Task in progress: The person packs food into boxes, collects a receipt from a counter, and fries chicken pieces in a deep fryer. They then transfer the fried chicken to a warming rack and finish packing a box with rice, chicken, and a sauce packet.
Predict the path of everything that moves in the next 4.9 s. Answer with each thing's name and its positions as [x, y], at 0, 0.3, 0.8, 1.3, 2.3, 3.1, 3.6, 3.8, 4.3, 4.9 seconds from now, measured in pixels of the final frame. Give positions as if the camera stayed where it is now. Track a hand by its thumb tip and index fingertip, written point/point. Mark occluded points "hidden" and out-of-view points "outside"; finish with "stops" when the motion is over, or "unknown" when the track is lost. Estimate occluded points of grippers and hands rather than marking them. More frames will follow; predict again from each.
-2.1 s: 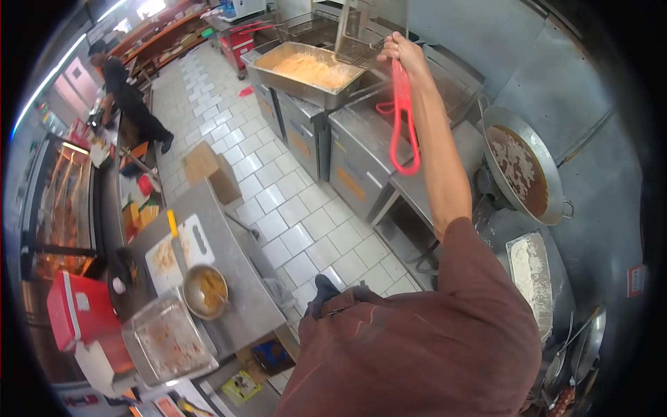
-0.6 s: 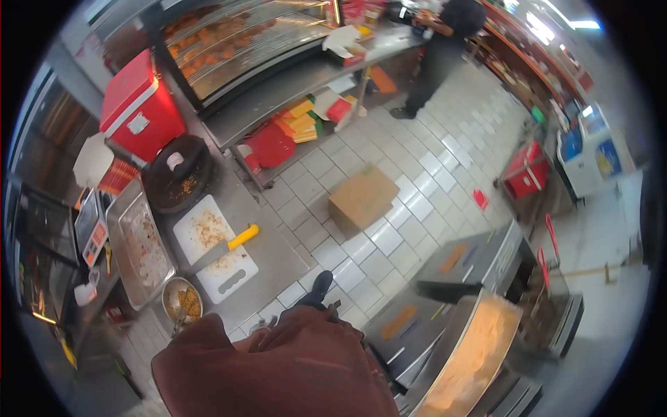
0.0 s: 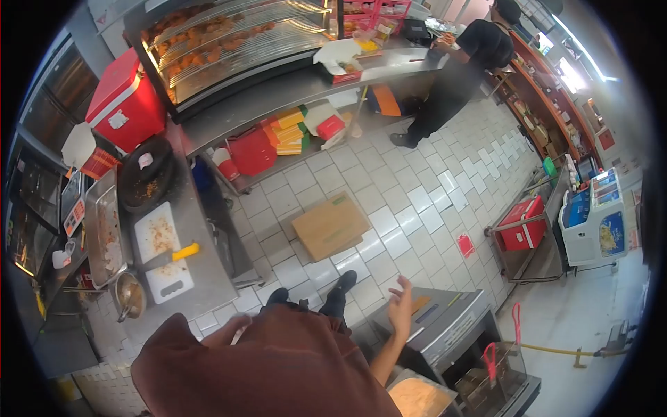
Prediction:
left hand: [259, 313]/[253, 318] [304, 216]/[290, 225] [410, 183]/[391, 175] [392, 123]/[393, 131] [501, 124]/[495, 137] [512, 113]/[507, 114] [506, 110]/[504, 113] [509, 108]/[507, 111] [529, 79]/[527, 80] [529, 97]/[527, 99]
right hand: [392, 290]/[396, 281] [376, 254]/[392, 226] [404, 186]/[412, 173] [412, 130]/[414, 128] [512, 131]/[512, 132] [525, 141]/[521, 143] [537, 120]/[535, 122] [538, 116]/[536, 118] [545, 96]/[545, 96] [545, 92]/[545, 92]

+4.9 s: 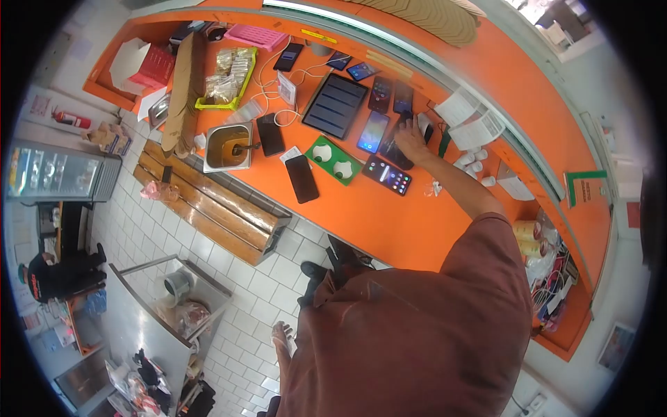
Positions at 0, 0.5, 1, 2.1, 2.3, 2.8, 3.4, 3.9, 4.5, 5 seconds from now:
long printed receipt: [423, 125] [394, 180] [331, 214] [339, 230] [339, 230] [297, 233] [229, 392] outside outside outside
torn-off piece of receipt paper: hidden hidden hidden hidden [366, 212] [415, 191] hidden hidden hidden hidden
left hand: [278, 321]/[281, 320] [312, 228]/[310, 212] [289, 254]/[282, 249] [337, 208]/[334, 201] [343, 205]/[339, 208] [289, 210]/[293, 211] [218, 408]/[219, 385] outside outside outside
right hand: [401, 136]/[404, 132] [322, 204]/[331, 200] [361, 174]/[365, 169] [341, 219]/[352, 202] [347, 210]/[355, 202] [400, 185]/[402, 180] [222, 388]/[222, 384] outside outside outside

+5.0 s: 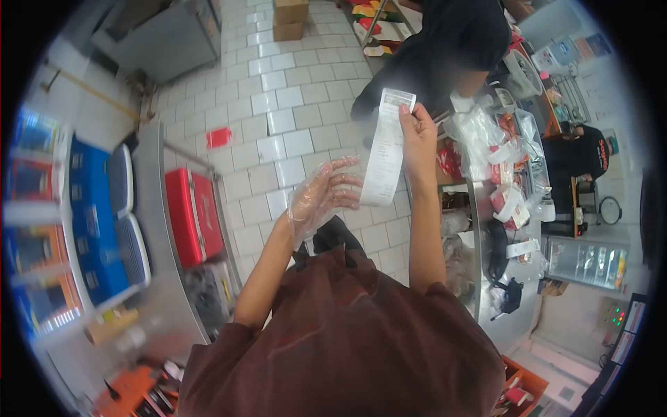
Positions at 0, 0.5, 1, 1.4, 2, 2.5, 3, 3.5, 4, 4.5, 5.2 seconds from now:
long printed receipt: [387, 148] outside outside outside outside stops
red takeaway box with white inside: hidden hidden hidden hidden hidden hidden outside outside outside [344, 0] outside
left hand: [327, 162]/[355, 164] [241, 123]/[239, 132] [254, 67]/[255, 76] outside outside outside outside outside/[337, 1] [345, 1]/[346, 2] [347, 2]/[346, 4] outside
right hand: [404, 109]/[395, 111] outside outside outside outside outside outside [335, 1]/[337, 4] [345, 9]/[345, 11] [341, 9]/[339, 10] outside

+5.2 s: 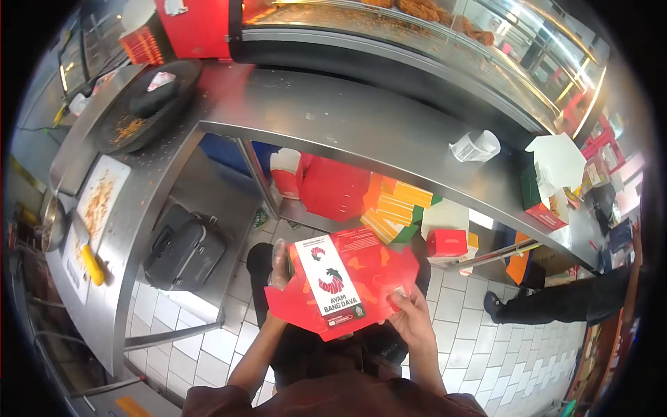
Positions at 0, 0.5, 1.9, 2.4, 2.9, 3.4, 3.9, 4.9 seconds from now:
red takeaway box with white inside: [342, 281] [319, 201] hidden hidden hidden [354, 86] stops
white wrapped rice portion: hidden hidden [216, 5] outside outside [353, 112] [329, 117] [329, 117]
sliding glass warmer door: hidden [378, 52] [378, 52] [378, 52] [378, 52] [378, 52] [357, 5] [456, 16]
left hand: [308, 274]/[283, 246] [276, 241]/[265, 217] unknown
right hand: [402, 293]/[396, 273] [377, 187]/[388, 155] unknown

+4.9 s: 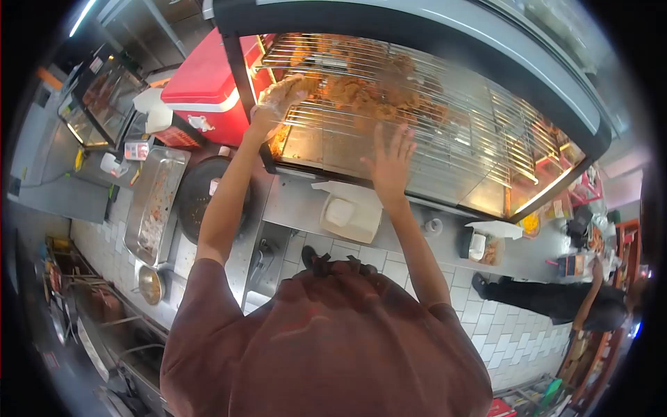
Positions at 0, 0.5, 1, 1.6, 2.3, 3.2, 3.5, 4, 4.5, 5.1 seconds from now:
red takeaway box with white inside: [350, 214] [350, 214] [350, 214] [350, 214] [348, 210] [337, 205] stops
fried chicken piece: [289, 92] [295, 189] [323, 201] [350, 214] stops
black stone pestle: [224, 207] [224, 207] [224, 207] [219, 204] [356, 220] [234, 196] [231, 205] stops
rice portion in pink-printed wrapper: [215, 187] [215, 187] [215, 187] [215, 187] [215, 187] [215, 187] [220, 184] [250, 162] [312, 89] [304, 87]
sliding glass warmer door: [427, 136] [373, 135] [339, 117] [339, 117] [339, 117] [339, 117] [339, 117] [360, 109] [416, 123] [365, 123]
left hand: [301, 92]/[303, 80] [287, 183]/[294, 186] [366, 216]/[361, 212] [297, 244]/[296, 237] [333, 228]/[333, 223] [207, 201]/[203, 199] [226, 187]/[214, 175] [249, 162]/[252, 146] [314, 96]/[312, 81] [283, 185]/[280, 177]
right hand: [365, 159]/[379, 126] [313, 147]/[312, 119] [286, 176]/[286, 166] [227, 212]/[230, 197] [352, 228]/[369, 214] [243, 210]/[235, 192] [237, 216]/[227, 212] [301, 130]/[305, 106] [348, 137]/[357, 116] [301, 129]/[319, 105]

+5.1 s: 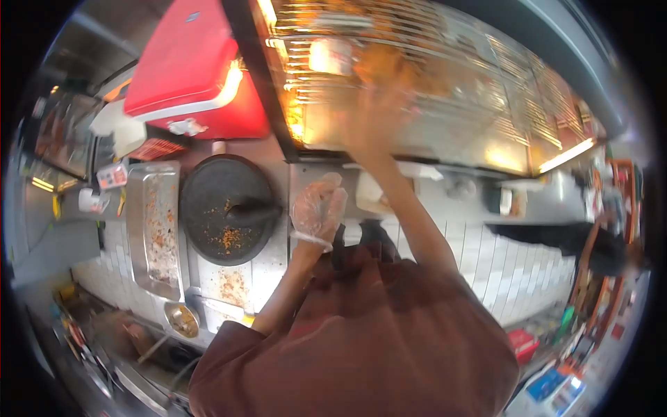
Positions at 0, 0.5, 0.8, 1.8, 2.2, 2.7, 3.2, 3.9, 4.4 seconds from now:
long printed receipt: [461, 188] [461, 188] [462, 194] [544, 200] [557, 203] [566, 204] [537, 196] [530, 199] [530, 199]
red takeaway box with white inside: [386, 191] [379, 185] [418, 190] [505, 198] [513, 196] [526, 200] stops
white wrapped rice portion: [370, 190] [372, 184] [411, 189] [503, 195] [511, 195] [514, 196] stops
fried chicken piece: [393, 192] [392, 190] [430, 194] [511, 201] [518, 197] [529, 204] stops
left hand: [343, 195]/[333, 183] [359, 198]/[351, 189] [399, 201]/[385, 192] [500, 206]/[487, 199] [508, 205]/[494, 200] [558, 210]/[557, 203] [536, 205]/[523, 195] [524, 197]/[513, 194] [480, 214]/[479, 206]
right hand: [342, 114]/[366, 84] [423, 191]/[428, 183] [473, 205]/[477, 196] [541, 204]/[541, 203] [565, 208]/[560, 209] [576, 198]/[574, 208] [548, 194]/[543, 196] [522, 196]/[524, 186] [475, 206]/[475, 199]

